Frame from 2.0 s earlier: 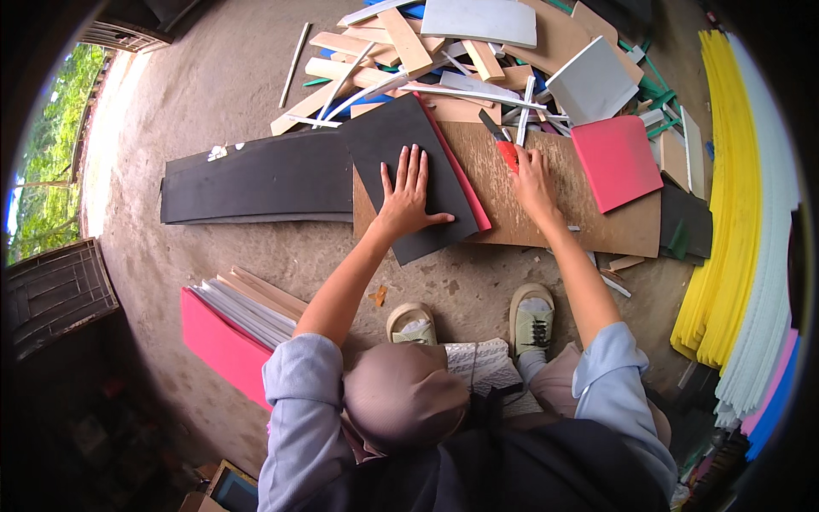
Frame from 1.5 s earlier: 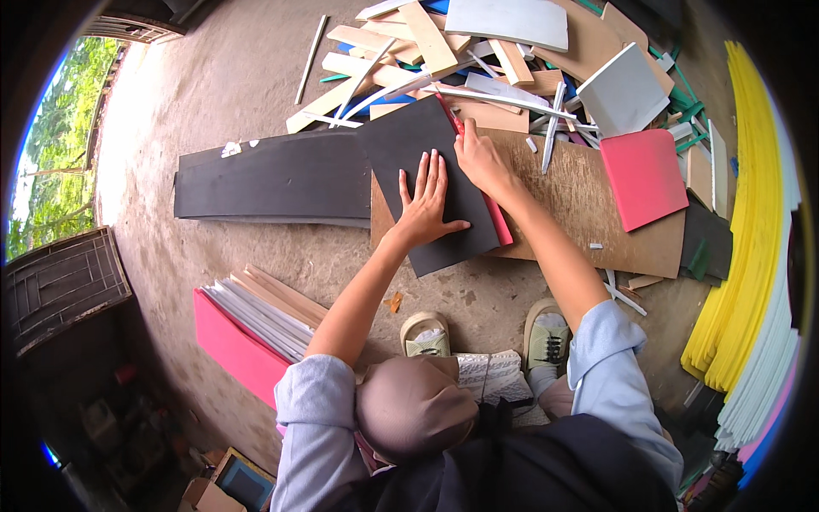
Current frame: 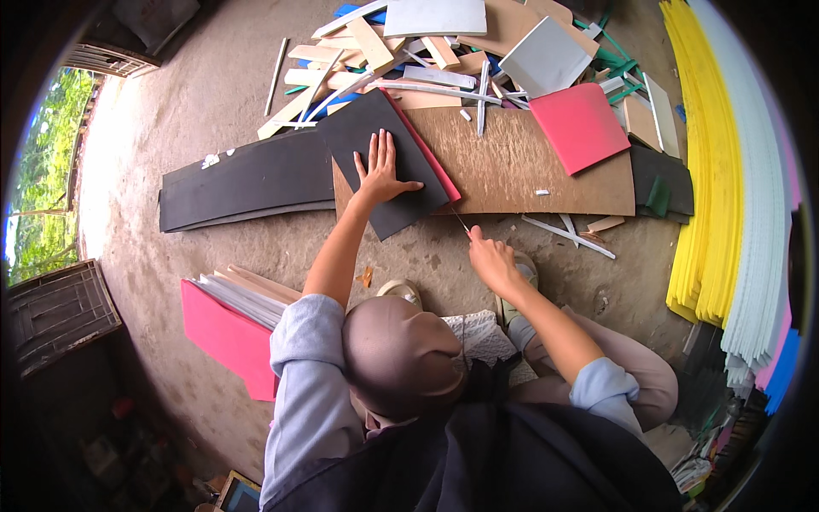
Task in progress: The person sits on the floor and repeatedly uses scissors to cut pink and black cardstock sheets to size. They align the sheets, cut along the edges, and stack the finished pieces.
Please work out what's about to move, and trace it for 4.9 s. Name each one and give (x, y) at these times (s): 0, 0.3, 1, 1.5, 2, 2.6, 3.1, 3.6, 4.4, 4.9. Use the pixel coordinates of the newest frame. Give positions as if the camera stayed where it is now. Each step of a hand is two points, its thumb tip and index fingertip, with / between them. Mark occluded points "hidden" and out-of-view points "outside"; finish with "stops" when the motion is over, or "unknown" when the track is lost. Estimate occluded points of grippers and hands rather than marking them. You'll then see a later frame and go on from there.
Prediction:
red utility knife: (471, 238) (461, 170) (406, 122) (464, 225) (495, 168) (448, 145) (468, 56) (512, 83) (477, 105) (470, 109)
pink-red foam sheet: (427, 154) (427, 154) (427, 154) (427, 154) (427, 154) (397, 124) (399, 90) (438, 155) (427, 187) (418, 188)
black rectangular template sheet: (383, 161) (383, 161) (383, 161) (383, 161) (383, 161) (372, 155) (321, 183) stops
right hand: (473, 242)/(479, 236) (463, 176)/(471, 171) (411, 129)/(417, 123) (468, 233)/(475, 228) (484, 161)/(484, 174) (427, 156)/(437, 151) (455, 79)/(464, 55) (506, 83)/(513, 75) (476, 116)/(487, 104) (472, 120)/(486, 111)

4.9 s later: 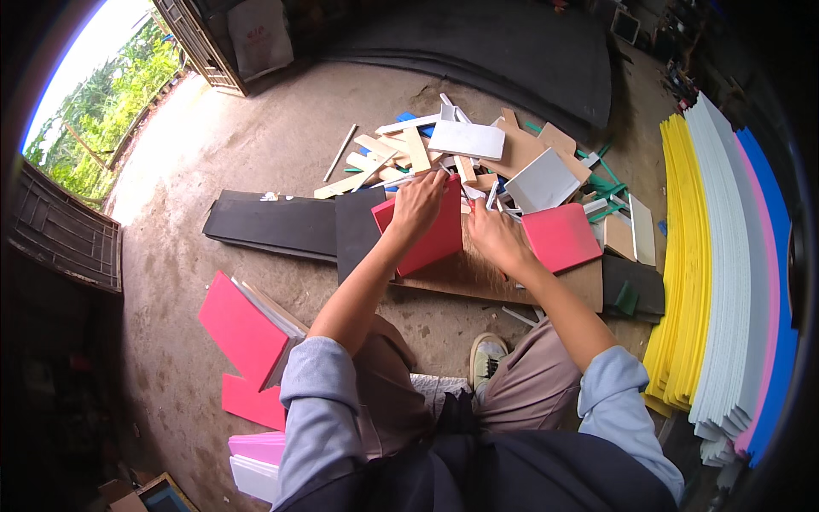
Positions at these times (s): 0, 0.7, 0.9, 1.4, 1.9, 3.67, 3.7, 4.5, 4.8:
red utility knife: (472, 207) (478, 213) (499, 258) (497, 256) (496, 261) (466, 313) (467, 317) (517, 223) (487, 190)
pink-red foam sheet: (430, 233) (431, 237) (432, 240) (428, 239) (435, 239) (409, 230) (410, 232) (405, 243) (362, 274)
left hand: (445, 189)/(442, 174) (450, 192)/(442, 185) (450, 195)/(443, 187) (468, 192)/(458, 186) (469, 196)/(458, 187) (470, 206)/(458, 202) (470, 206)/(457, 202) (356, 189)/(354, 188) (314, 222)/(308, 209)
right hand: (471, 214)/(482, 211) (476, 218)/(485, 214) (472, 218)/(480, 218) (472, 224)/(481, 226) (468, 226)/(470, 221) (456, 287)/(465, 283) (457, 290)/(465, 287) (489, 214)/(493, 210) (467, 196)/(472, 193)

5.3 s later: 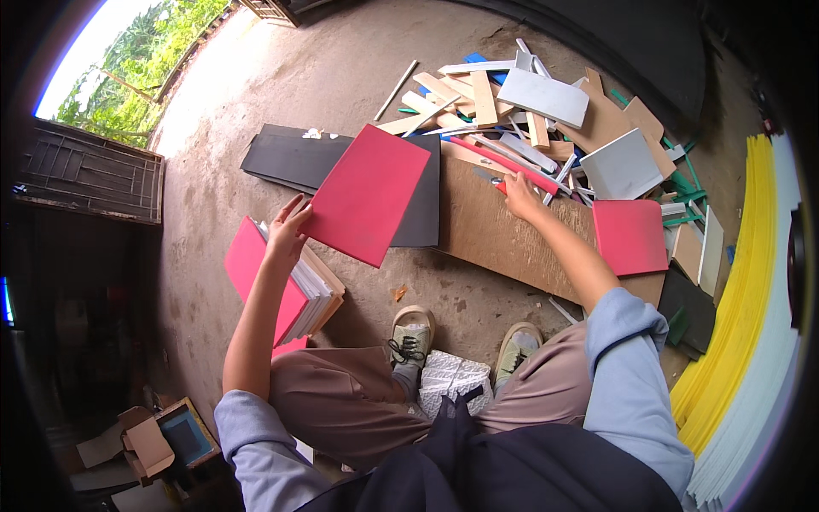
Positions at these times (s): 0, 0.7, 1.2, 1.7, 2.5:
red utility knife: (503, 187) (491, 201) (491, 201) (491, 201) (498, 196)
pink-red foam sheet: (366, 193) (309, 190) (244, 286) (256, 282) (261, 279)
left hand: (307, 206)/(301, 195) (282, 232)/(276, 223) (257, 323)/(248, 315) (281, 302)/(255, 301) (388, 231)/(382, 206)
right hand: (512, 200)/(510, 182) (356, 213)/(364, 193) (291, 284)/(285, 251) (305, 297)/(295, 259) (521, 219)/(520, 205)

